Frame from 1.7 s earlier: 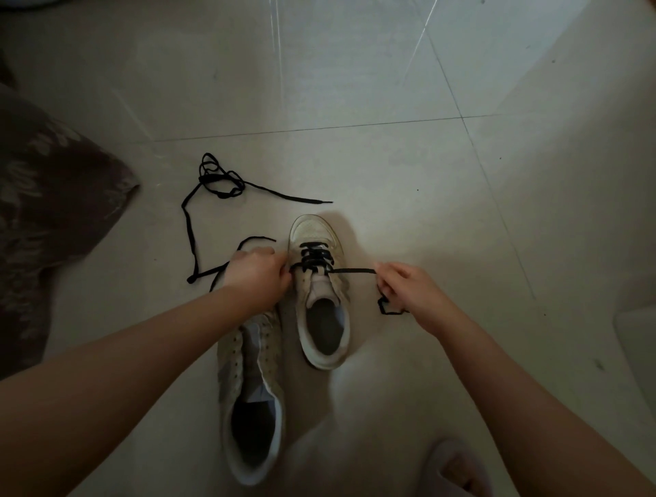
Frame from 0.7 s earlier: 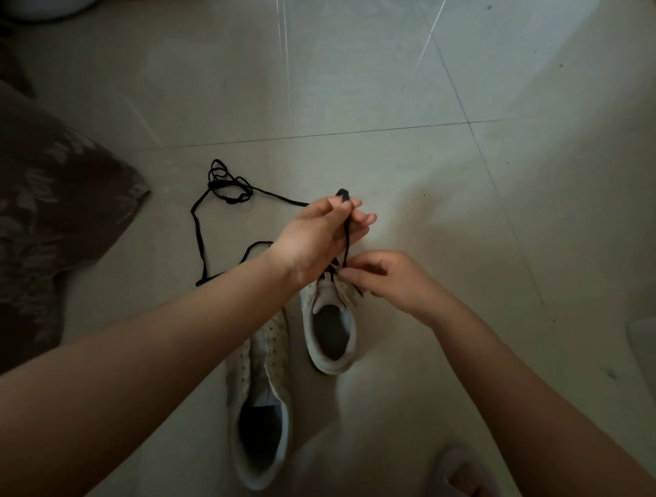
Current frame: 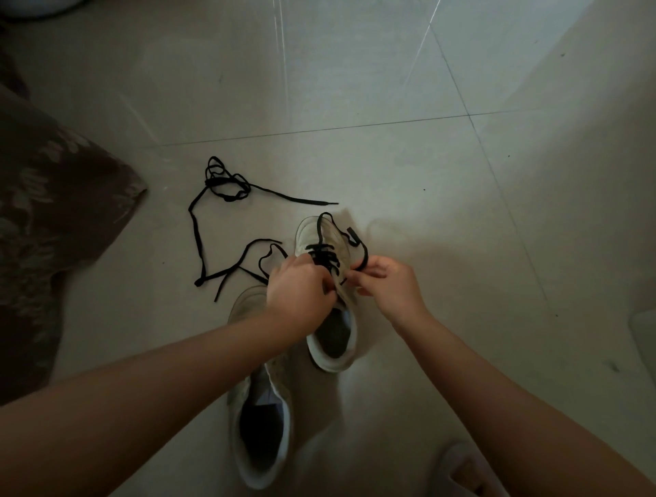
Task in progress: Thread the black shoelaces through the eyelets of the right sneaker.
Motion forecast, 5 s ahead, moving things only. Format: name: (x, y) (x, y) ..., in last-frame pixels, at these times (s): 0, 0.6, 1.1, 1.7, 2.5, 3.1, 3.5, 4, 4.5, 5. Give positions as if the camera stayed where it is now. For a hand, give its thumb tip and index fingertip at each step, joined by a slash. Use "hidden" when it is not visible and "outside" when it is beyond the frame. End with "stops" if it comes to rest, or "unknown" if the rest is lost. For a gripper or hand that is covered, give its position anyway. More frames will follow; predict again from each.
black shoelace: (326, 256) (328, 255) (340, 259) (341, 257) (345, 259) (340, 258) (320, 262) (308, 269) (351, 261) (333, 242)
left hand: (337, 280)/(336, 275) (335, 274)/(338, 275) (207, 230)/(207, 228) (321, 259)/(322, 246) (310, 277)/(326, 263) (301, 254)/(294, 268) (311, 325)/(306, 340) (300, 269)/(301, 247) (303, 259)/(296, 267) (307, 188)/(329, 196)
right hand: (347, 274)/(350, 268) (335, 277)/(344, 266) (353, 276)/(355, 271) (349, 276)/(351, 270) (349, 278)/(352, 274) (351, 278)/(353, 267) (309, 262)/(310, 250) (312, 253)/(308, 245) (368, 223)/(361, 229) (326, 248)/(328, 242)

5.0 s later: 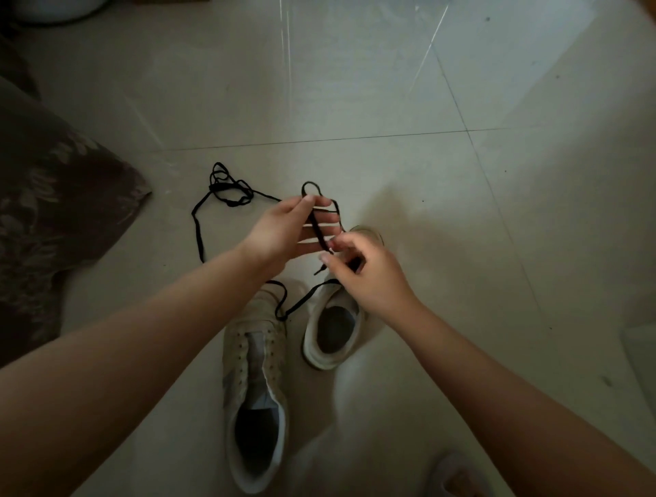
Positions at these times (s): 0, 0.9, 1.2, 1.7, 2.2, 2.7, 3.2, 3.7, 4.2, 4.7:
white sneaker: (340, 298) (343, 297) (343, 297) (342, 296) (341, 298) (337, 291) (331, 287) (338, 291) stops
black shoelace: (333, 249) (353, 260) (352, 260) (354, 261) (353, 261) (348, 261) (337, 258) (344, 266) (348, 263) (347, 262)
left hand: (309, 195)/(331, 204) (339, 249)/(336, 246) (334, 261)/(329, 257) (337, 267)/(331, 264) (344, 272)/(334, 272) (336, 261)/(331, 251) (320, 258)/(315, 248) (332, 270)/(332, 250) (340, 268)/(329, 266) (315, 227)/(303, 227)
right hand: (326, 254)/(329, 249) (345, 284)/(344, 283) (344, 283)/(344, 290) (337, 284)/(339, 279) (340, 282)/(333, 279) (390, 254)/(386, 254) (368, 263)/(367, 281) (363, 272)/(368, 277) (383, 296)/(387, 296) (381, 310)/(379, 293)

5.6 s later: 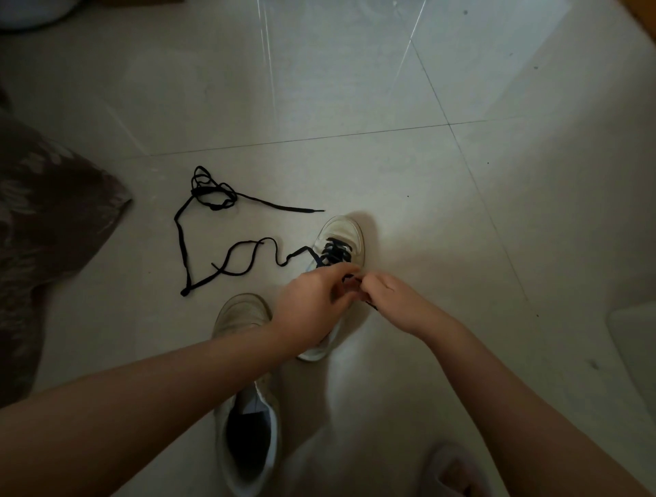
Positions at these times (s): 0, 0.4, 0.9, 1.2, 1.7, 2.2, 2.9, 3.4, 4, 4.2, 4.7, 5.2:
left hand: (358, 289)/(363, 267) (348, 270)/(353, 267) (343, 286)/(336, 283) (340, 285)/(335, 282) (334, 293)/(336, 283) (318, 270)/(321, 275) (296, 267)/(294, 268) (326, 285)/(313, 288) (302, 293)/(285, 305) (282, 232)/(278, 233) (307, 276)/(318, 237) (302, 224)/(301, 235)
right hand: (358, 276)/(365, 299) (357, 283)/(347, 275) (353, 284)/(352, 285) (352, 281)/(349, 282) (345, 290)/(342, 290) (331, 294)/(332, 276) (342, 297)/(341, 278) (349, 295)/(351, 255) (326, 262)/(330, 254) (307, 263)/(318, 259) (362, 241)/(361, 248) (337, 219)/(332, 228)

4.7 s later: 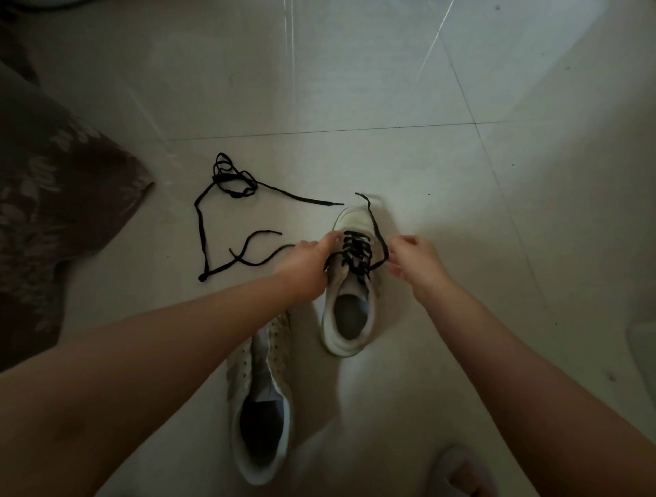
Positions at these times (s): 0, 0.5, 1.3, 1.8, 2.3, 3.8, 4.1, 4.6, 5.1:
white sneaker: (351, 282) (351, 282) (351, 282) (353, 282) (351, 281) (358, 277) (358, 277) (360, 278) (359, 300)
black shoelace: (356, 254) (358, 252) (351, 226) (354, 243) (354, 245) (367, 255) (363, 256) (364, 255) (361, 280)
left hand: (325, 268)/(338, 230) (325, 215)/(323, 227) (339, 220)/(358, 222) (330, 247)/(328, 248) (342, 264)/(337, 263) (344, 258)/(347, 247) (349, 259)/(350, 245) (346, 277)/(354, 249) (356, 314)/(357, 284)
right hand: (383, 236)/(381, 244) (362, 211)/(357, 221) (338, 243)/(333, 239) (350, 262)/(352, 264) (344, 283)/(342, 279) (475, 204)/(483, 220) (382, 270)/(394, 277) (370, 280)/(378, 276) (358, 296)/(366, 321)

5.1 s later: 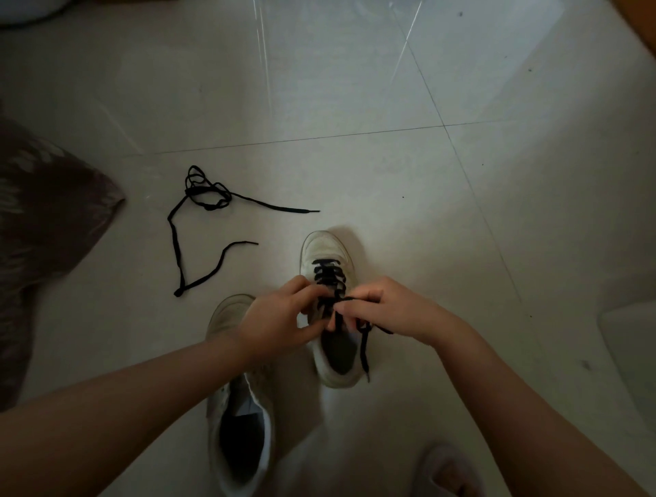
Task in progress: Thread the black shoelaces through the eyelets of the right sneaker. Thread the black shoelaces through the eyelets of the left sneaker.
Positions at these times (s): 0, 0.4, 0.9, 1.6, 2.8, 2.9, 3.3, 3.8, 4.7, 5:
white sneaker: (332, 307) (319, 301) (308, 298) (312, 308) (353, 248) stops
white sneaker: (241, 397) (241, 397) (241, 397) (241, 397) (239, 396) (240, 394) (265, 338) (258, 328) (250, 330) (256, 326)
black shoelace: (332, 288) (320, 292) (317, 282) (320, 290) (362, 240) stops
black shoelace: (201, 193) (201, 193) (201, 193) (201, 193) (201, 193) (201, 193) (201, 193) (195, 194) (181, 190) (186, 192)
left hand: (330, 322)/(332, 291) (305, 296)/(296, 286) (310, 295)/(304, 269) (289, 299)/(309, 278) (242, 346)/(193, 309) (244, 347)/(198, 333) (248, 273)/(228, 269) (221, 258)/(228, 255) (231, 272)/(230, 279) (227, 283)/(232, 283)
right hand: (329, 304)/(339, 328) (365, 269)/(363, 274) (321, 249)/(328, 250) (333, 264)/(330, 264) (298, 305)/(299, 285) (276, 325)/(277, 301) (270, 338)/(281, 279) (270, 318)/(275, 270) (242, 274)/(239, 256) (264, 275)/(265, 275)

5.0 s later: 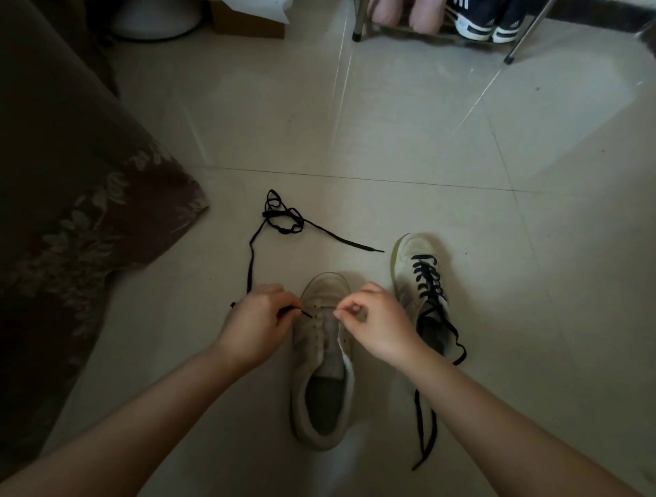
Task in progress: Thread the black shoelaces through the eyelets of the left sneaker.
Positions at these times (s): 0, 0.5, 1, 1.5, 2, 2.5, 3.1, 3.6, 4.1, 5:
white sneaker: (323, 361) (322, 362) (317, 362) (320, 361) (323, 360) (322, 363) (305, 367) stops
black shoelace: (278, 216) (276, 218) (275, 218) (276, 218) (276, 218) (275, 219) (279, 221) (277, 226) (276, 226) (280, 240)
left hand: (296, 310)/(300, 311) (295, 302)/(297, 306) (291, 309)/(291, 318) (309, 293)/(315, 295) (313, 299)/(315, 297) (310, 307)/(297, 307) (317, 313)/(307, 306) (339, 279)/(334, 257) (261, 299)/(259, 289) (250, 267)/(236, 262)
right hand: (334, 309)/(333, 309) (326, 307)/(322, 309) (321, 313)/(322, 306) (313, 312)/(311, 307) (318, 307)/(316, 304) (317, 313)/(318, 313) (368, 296)/(371, 291) (333, 255)/(327, 257) (359, 249)/(362, 247) (462, 235)/(451, 223)

